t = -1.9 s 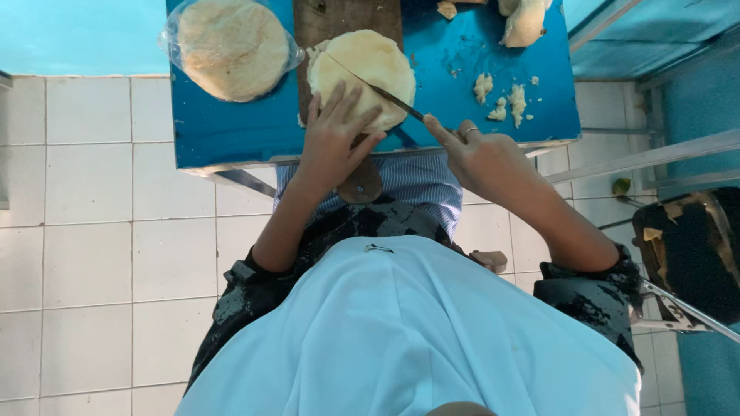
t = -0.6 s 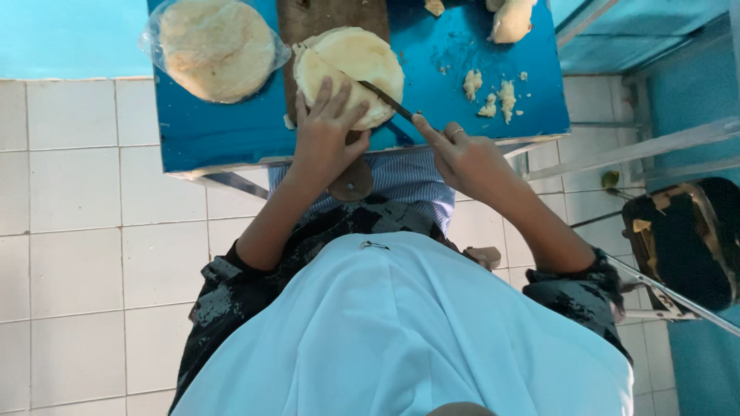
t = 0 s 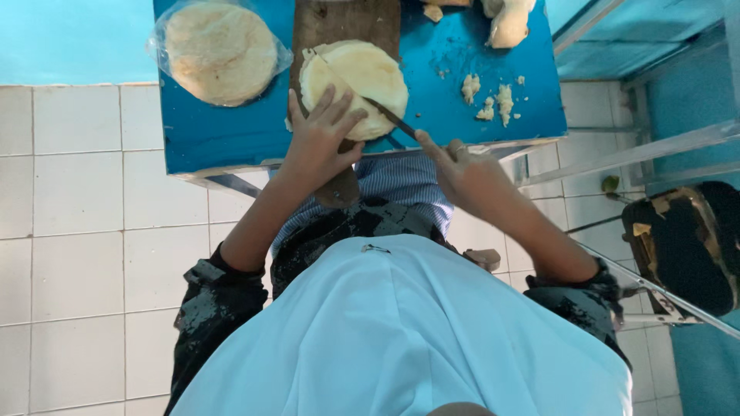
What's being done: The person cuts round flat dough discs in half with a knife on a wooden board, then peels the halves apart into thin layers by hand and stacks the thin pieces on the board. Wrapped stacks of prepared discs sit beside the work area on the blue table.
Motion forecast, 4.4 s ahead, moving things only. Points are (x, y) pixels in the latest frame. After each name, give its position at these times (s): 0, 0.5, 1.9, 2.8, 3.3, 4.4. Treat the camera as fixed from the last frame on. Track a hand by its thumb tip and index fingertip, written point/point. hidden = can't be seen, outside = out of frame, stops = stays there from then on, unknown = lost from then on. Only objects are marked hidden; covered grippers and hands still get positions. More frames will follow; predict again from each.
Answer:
knife with wooden handle: (409, 131) (399, 127) (414, 144) (404, 70) hidden hidden
plastic-wrapped stack of dough discs: (220, 53) (220, 53) (220, 53) (220, 53) (237, 49) (224, 44)
left hand: (359, 148)/(364, 115) (373, 148)/(374, 117) (361, 136)/(367, 108) (398, 152)/(390, 106) (276, 89)/(243, 31) (204, 17)/(214, 28)
right hand: (442, 169)/(423, 130) (430, 163)/(412, 122) (444, 186)/(427, 150) (407, 82)/(412, 36) (367, 63)/(343, 15) (362, 67)/(337, 6)

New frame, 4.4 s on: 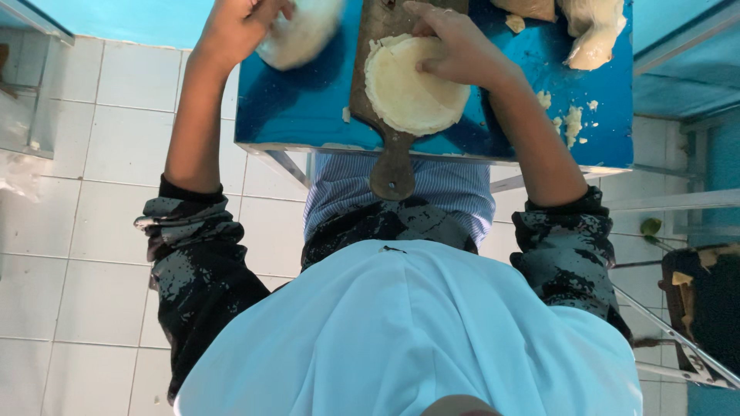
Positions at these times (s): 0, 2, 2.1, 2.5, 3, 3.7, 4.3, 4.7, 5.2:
pale stack of dough sheets: (416, 84) hidden hidden (431, 63) (407, 94) (403, 106) (423, 79) (423, 76) (429, 77)
left hand: outside/(288, 9) (411, 61)/(414, 11) (434, 70)/(434, 15) (398, 62)/(396, 46) (385, 66)/(381, 44) (385, 94)/(392, 66) (394, 79)/(389, 56) (397, 85)/(404, 47) (404, 108)/(415, 86)

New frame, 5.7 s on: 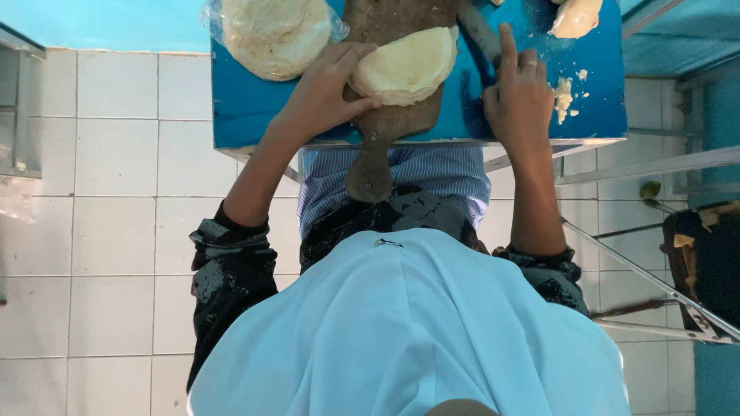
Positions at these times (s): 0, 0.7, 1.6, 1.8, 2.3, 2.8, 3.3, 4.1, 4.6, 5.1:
knife with wooden handle: (493, 58) (495, 100) (447, 121) (447, 121) (444, 121) (436, 112) (439, 121) (442, 125) (457, 138) (445, 133)
wooden cutting board: (395, 58) (401, 77) (404, 87) stops
pale stack of dough sheets: (405, 67) (423, 86) (430, 96) stops
left hand: (376, 102)/(372, 45) (406, 128)/(410, 85) (434, 146)/(428, 105) (431, 143)/(427, 109) (426, 137)/(426, 110) (421, 138)/(424, 110) (422, 134)/(424, 106) (420, 130)/(424, 118) stops
right hand: (500, 85)/(513, 27) (494, 126)/(527, 71) (474, 165)/(472, 115) (478, 169)/(475, 120) (478, 169)/(468, 120) (476, 157)/(460, 110) (478, 158)/(461, 110) (487, 168)/(466, 116) (499, 180)/(472, 127) (487, 183)/(471, 128)

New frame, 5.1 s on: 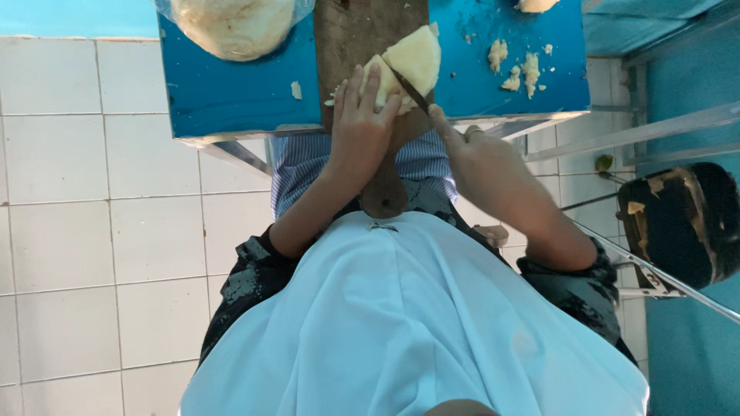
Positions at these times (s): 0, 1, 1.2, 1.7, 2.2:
knife with wooden handle: (425, 109) (430, 116) (426, 118) (425, 121) (446, 148)
right hand: (461, 163)/(443, 109) (463, 168)/(445, 118) (461, 173)/(442, 120) (443, 171)/(439, 121) (464, 193)/(455, 144)

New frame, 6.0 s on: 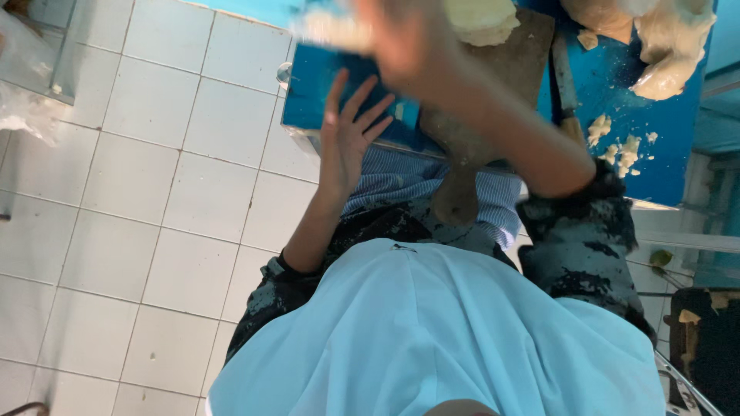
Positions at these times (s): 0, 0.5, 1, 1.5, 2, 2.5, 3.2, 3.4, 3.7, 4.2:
plastic-wrapped stack of dough discs: (335, 30) (359, 75) (382, 80) (380, 82) (362, 70) (381, 75) (377, 70) (385, 66) (392, 52) (390, 58)
left hand: (331, 120)/(344, 81) (349, 113)/(334, 81) (364, 93)/(348, 63) (376, 109)/(356, 82) (424, 117)/(414, 78) (421, 120)/(413, 97) (332, 94)/(318, 83) (339, 88)/(326, 78) (350, 69)/(334, 62) (385, 93)/(366, 70)
right hand: (365, 38)/outside (403, 81)/(416, 20) (475, 133)/(560, 59) (511, 141)/(550, 108) (400, 115)/(373, 92) (379, 110)/(353, 71) (392, 118)/(364, 66) (399, 123)/(371, 54) (418, 75)/(399, 21) (419, 78)/(405, 28)

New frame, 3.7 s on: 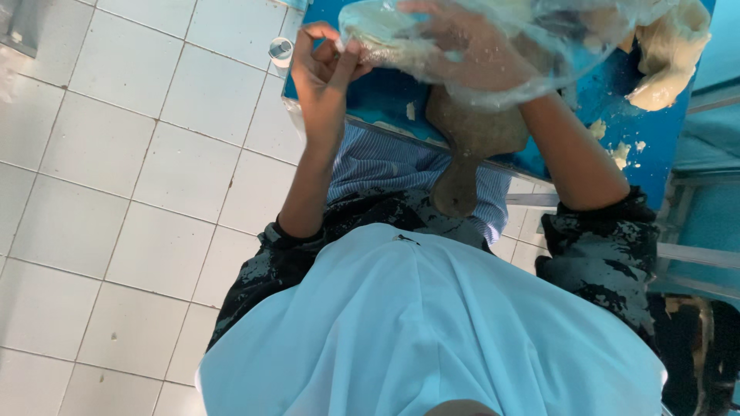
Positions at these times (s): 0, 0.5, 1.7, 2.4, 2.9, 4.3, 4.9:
plastic-wrapped stack of dough discs: (393, 37) (390, 43) (396, 48) (396, 55) (388, 66) (352, 65) (344, 65)
round yellowish dough discs: hidden hidden hidden (401, 53) (421, 49) (656, 98) (596, 106)
left hand: (350, 49)/(334, 39) (383, 78)/(365, 52) (385, 75)/(343, 43) (373, 68)/(340, 28) (350, 65)/(320, 37) (353, 50)/(357, 36) (330, 131)/(346, 81)
right hand: (419, 64)/(404, 4) (420, 67)/(411, 12) (423, 53)/(423, 12) (401, 89)/(415, 22) (439, 35)/outside (703, 76)/(711, 67) (637, 100)/(709, 83)

